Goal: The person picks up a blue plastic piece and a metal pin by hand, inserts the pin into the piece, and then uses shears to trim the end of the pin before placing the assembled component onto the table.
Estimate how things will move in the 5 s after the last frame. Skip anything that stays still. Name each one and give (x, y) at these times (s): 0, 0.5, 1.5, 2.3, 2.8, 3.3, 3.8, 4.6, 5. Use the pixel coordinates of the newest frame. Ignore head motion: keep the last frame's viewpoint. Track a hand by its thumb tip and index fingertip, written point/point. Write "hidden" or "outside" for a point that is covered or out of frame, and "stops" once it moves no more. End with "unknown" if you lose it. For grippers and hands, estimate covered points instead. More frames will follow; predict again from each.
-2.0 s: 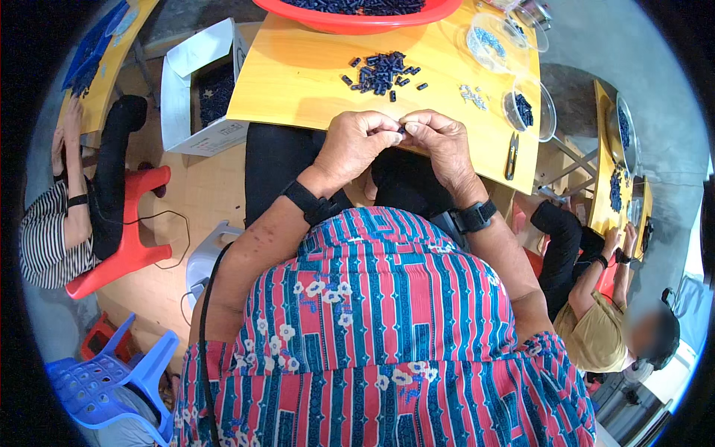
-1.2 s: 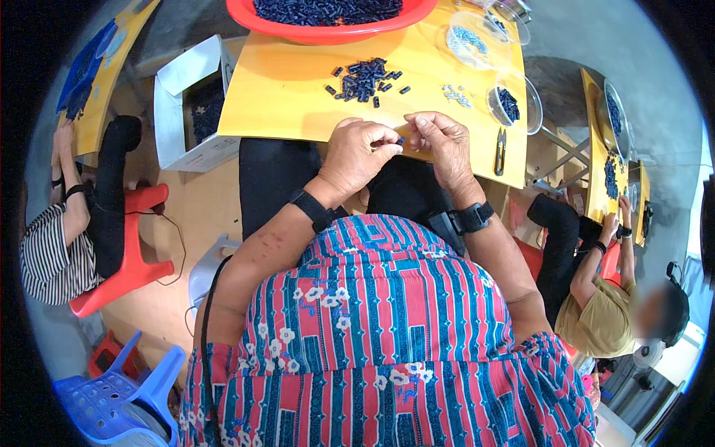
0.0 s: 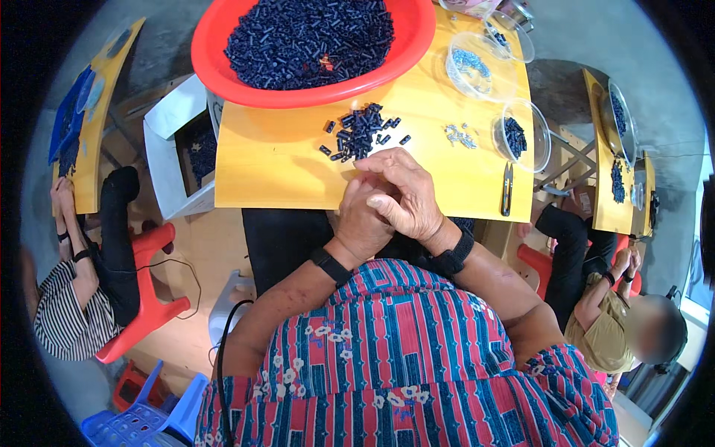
dark blue plastic piece: (371, 141) (371, 141) (371, 141) (374, 140) (382, 158) (380, 170) stops
left hand: (404, 203)/(404, 184) (398, 190)/(397, 181) (376, 190)/(376, 180) (382, 197)/(383, 191) (374, 181)/(375, 167) (378, 169)/(373, 159) (371, 170)/(369, 163) (375, 174)/(371, 169) (379, 177)/(375, 172)
right hand: (365, 204)/(362, 165) (375, 168)/(365, 148) (499, 122)/(496, 118) (375, 143)/(384, 135) (390, 155)/(392, 149) (389, 164)/(390, 157) (392, 167)/(389, 155) (388, 171)/(385, 164) (400, 158)/(399, 154)

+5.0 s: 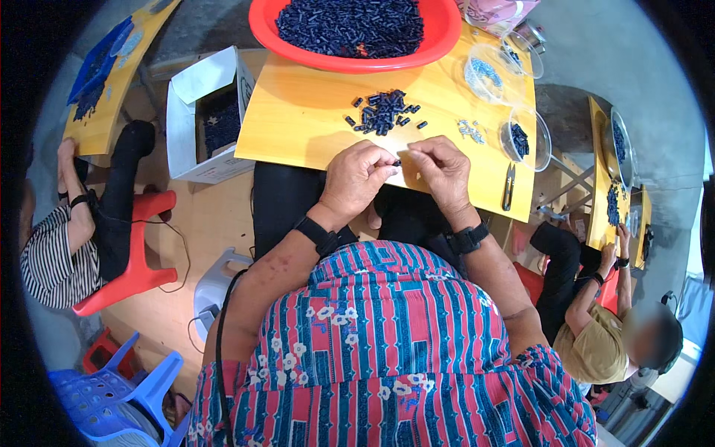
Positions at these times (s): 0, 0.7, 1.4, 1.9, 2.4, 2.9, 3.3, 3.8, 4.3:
small metal pin: hidden hidden hidden hidden (453, 143) (414, 154) (410, 157) (398, 164) (399, 166)
right hand: (413, 155)/(413, 151) (458, 140)/(461, 137) (463, 144)/(461, 143) (460, 153)/(459, 156) (458, 154)/(457, 151) (419, 158)/(414, 154) (413, 160)/(409, 156) (409, 163)/(402, 161) (407, 163)/(401, 162)

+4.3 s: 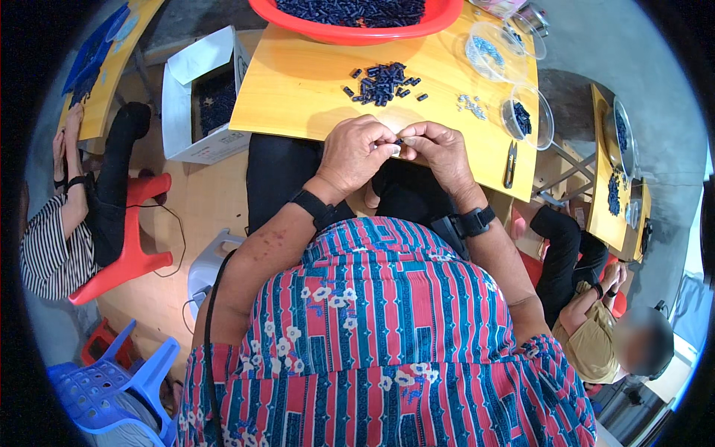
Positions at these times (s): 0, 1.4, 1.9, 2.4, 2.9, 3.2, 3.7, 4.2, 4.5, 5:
dark blue plastic piece: hidden hidden hidden hidden hidden hidden (407, 95) (402, 111) (408, 125) (409, 130)
right hand: (409, 137)/(402, 136) (401, 144)/(400, 132) (397, 148)/(399, 133) (396, 149)/(400, 134) (417, 111)/(411, 97) (406, 102)/(406, 99) (408, 97)/(406, 89) (408, 115)/(410, 112) (414, 127)/(413, 121) (411, 132)/(414, 128)

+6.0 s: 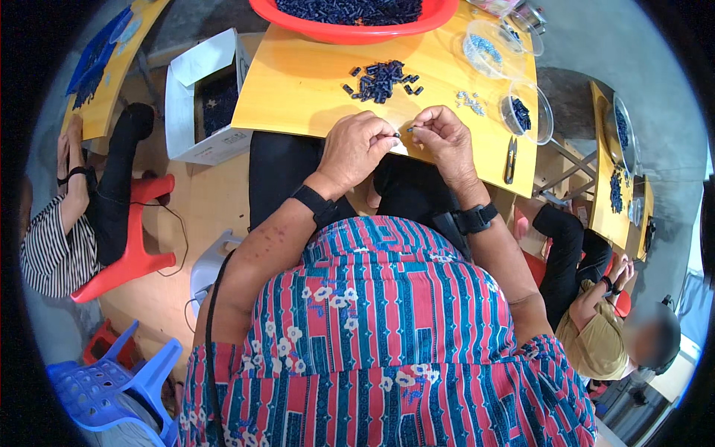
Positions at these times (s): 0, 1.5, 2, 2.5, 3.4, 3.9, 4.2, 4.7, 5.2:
left hand: (393, 141)/(386, 137) (392, 146)/(386, 140) (392, 148)/(386, 141) (394, 145)/(390, 141) (401, 147)/(395, 143) (401, 146)/(397, 136) (394, 161)/(391, 148) (396, 166)/(390, 143) (395, 174)/(388, 152)
right hand: (414, 132)/(418, 122) (407, 135)/(404, 120) (400, 139)/(395, 125) (407, 140)/(405, 123) (409, 146)/(406, 141) (362, 150)/(353, 111) (350, 167)/(344, 127) (347, 196)/(339, 138) (342, 200)/(337, 141)

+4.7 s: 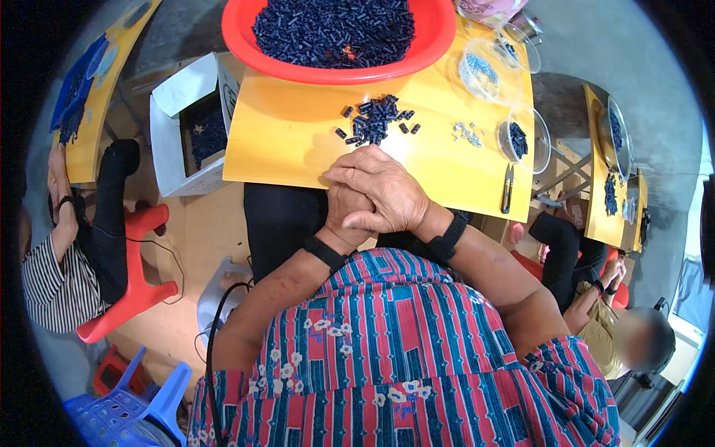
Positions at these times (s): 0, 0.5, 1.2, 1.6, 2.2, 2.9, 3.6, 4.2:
dark blue plastic piece: (416, 129) (416, 129) (416, 129) (416, 129) (416, 129) (412, 141) (397, 152) (382, 164)
left hand: (389, 194)/(382, 173) (388, 201)/(381, 181) (390, 175)/(385, 173) (389, 174)/(388, 172) (381, 179)/(383, 177) (383, 180)/(384, 177) (378, 164)/(377, 160) (375, 161)/(379, 159)
right hand: (342, 231)/(332, 173) (338, 235)/(330, 176) (394, 182)/(389, 157) (394, 178)/(390, 158) (471, 125)/(474, 109) (412, 137)/(412, 137) (387, 165)/(387, 155) (389, 161)/(386, 154)

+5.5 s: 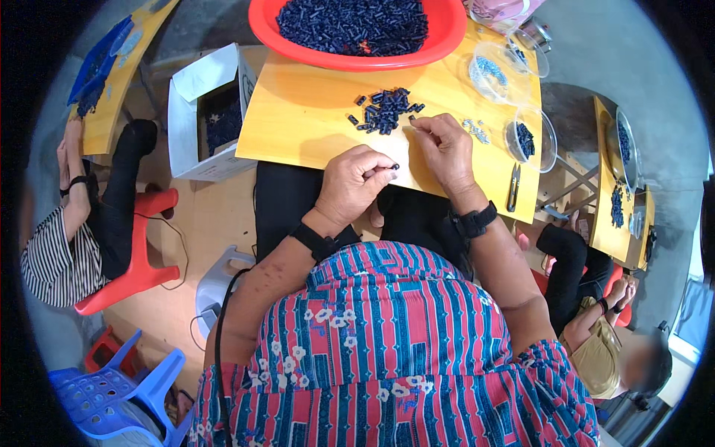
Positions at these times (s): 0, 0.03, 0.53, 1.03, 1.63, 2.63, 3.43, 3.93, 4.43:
dark blue plastic piece: hidden hidden hidden (400, 125) (398, 121) (404, 158) (401, 165) (416, 155) hidden
right hand: (413, 136)/(414, 131) (413, 135)/(414, 130) (403, 142)/(398, 135) (402, 134)/(407, 126) (403, 125)/(407, 121) (410, 156)/(401, 153) (403, 163)/(396, 164) (419, 154)/(413, 150) (476, 130)/(467, 132)

